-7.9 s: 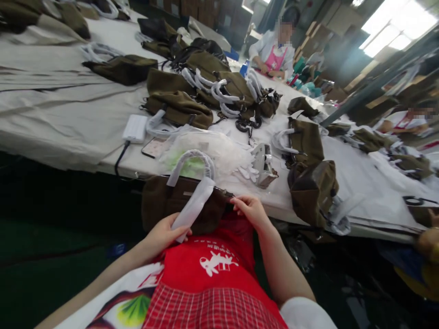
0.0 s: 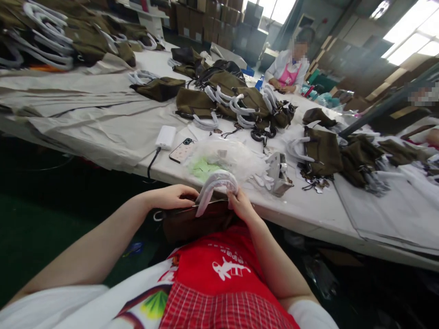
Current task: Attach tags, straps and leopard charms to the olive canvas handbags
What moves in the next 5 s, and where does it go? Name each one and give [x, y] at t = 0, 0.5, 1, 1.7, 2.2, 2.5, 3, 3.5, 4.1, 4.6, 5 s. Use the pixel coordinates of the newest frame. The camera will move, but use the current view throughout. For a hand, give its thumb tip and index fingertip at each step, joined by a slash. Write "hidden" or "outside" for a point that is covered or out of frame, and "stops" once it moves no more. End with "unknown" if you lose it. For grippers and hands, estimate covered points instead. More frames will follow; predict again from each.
olive canvas handbag with white-wrapped handles: [198, 218] [199, 225] [184, 224] [192, 217] [197, 215] [200, 213] [198, 212] [186, 223] [184, 224] [185, 224] [182, 221]
small light green tag: hidden hidden hidden hidden hidden hidden hidden hidden hidden [203, 169] [190, 186]
left hand: [194, 206]/[201, 204] [197, 213]/[198, 214] unknown
right hand: [227, 192]/[227, 189] [230, 205]/[232, 213] [214, 212]/[215, 215] [189, 219]/[186, 222] [179, 228]/[181, 226] [189, 217]/[188, 222] [189, 220]/[186, 218] [194, 218]/[196, 222] [201, 171]/[204, 172] [205, 166]/[206, 170] [196, 184]/[193, 187]

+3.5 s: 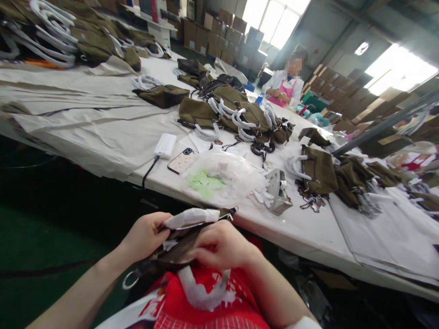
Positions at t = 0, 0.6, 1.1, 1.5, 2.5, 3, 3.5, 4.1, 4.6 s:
olive canvas handbag with white-wrapped handles: [185, 245] [182, 245] [183, 245] [180, 241] [190, 237] [199, 236] [213, 239] [217, 249] [215, 243]
small light green tag: hidden hidden [204, 180] [195, 205] hidden hidden hidden hidden hidden
left hand: [171, 228]/[177, 228] [171, 232]/[177, 233] [171, 232]/[177, 232] [175, 219]/[178, 215] [187, 222]/[189, 218] [190, 226]/[188, 208] [198, 229]/[205, 219] [201, 229]/[201, 227] [201, 233]/[202, 232]
right hand: [196, 241]/[196, 244] [202, 183]/[205, 183] [206, 178]/[206, 182] [202, 204]/[198, 206] [187, 222]/[182, 230] unknown

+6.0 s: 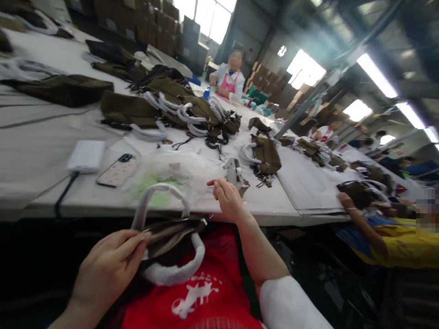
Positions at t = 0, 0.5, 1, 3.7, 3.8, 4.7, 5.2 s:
olive canvas handbag with white-wrapped handles: [168, 242] [135, 272] [129, 271] hidden hidden [192, 223] [173, 246]
coiled black strap: [215, 142] [215, 142] [215, 142] [215, 142] [215, 142] [214, 141] [185, 196]
left hand: [145, 245]/[148, 238] [123, 241]/[133, 248] [122, 240]/[131, 247] [203, 130]/[198, 133] [219, 141]/[214, 140] [210, 145]/[212, 144] [164, 195]/[164, 195]
right hand: [217, 184]/[208, 186] [125, 253]/[130, 267] [141, 244]/[133, 236] unknown

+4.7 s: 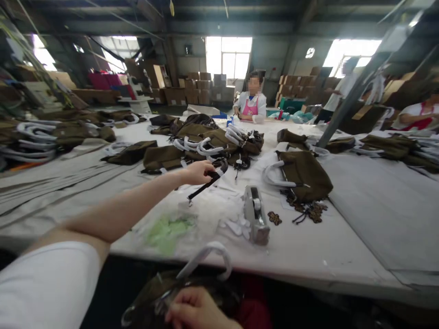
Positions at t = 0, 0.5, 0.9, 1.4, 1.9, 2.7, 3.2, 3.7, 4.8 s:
olive canvas handbag with white-wrapped handles: [175, 294] outside [145, 322] [134, 328] outside outside [170, 286] [133, 326] outside
coiled black strap: [214, 174] [183, 245] stops
left hand: [209, 180]/[214, 177] [159, 245]/[163, 244] [154, 269]/[145, 273] [133, 274]/[143, 269] [116, 307]/[138, 303] [126, 285]/[151, 274] unknown
right hand: [164, 315]/outside [146, 326]/outside [133, 323]/outside [134, 317]/outside outside [138, 308]/[130, 315] [138, 307]/[155, 275] [153, 284]/[155, 278] [134, 306]/[138, 300]

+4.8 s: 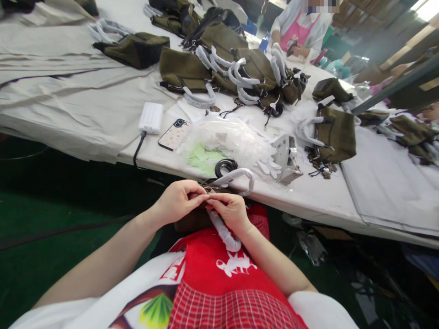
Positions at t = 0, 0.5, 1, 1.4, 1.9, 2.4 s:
olive canvas handbag with white-wrapped handles: [202, 212] [200, 215] [200, 215] [201, 204] [214, 209] [213, 219]
coiled black strap: [226, 169] [226, 169] [226, 169] [226, 169] [221, 158] [203, 203]
left hand: [209, 197]/[207, 200] [208, 197]/[208, 201] [207, 197]/[206, 203] [196, 166]/[194, 169] [214, 155]/[208, 153] [196, 203]/[197, 205]
right hand: [208, 200]/[205, 198] [208, 202]/[208, 184] [212, 203]/[209, 184] [227, 226]/[229, 224] [216, 252]/[231, 250] outside/[223, 286]

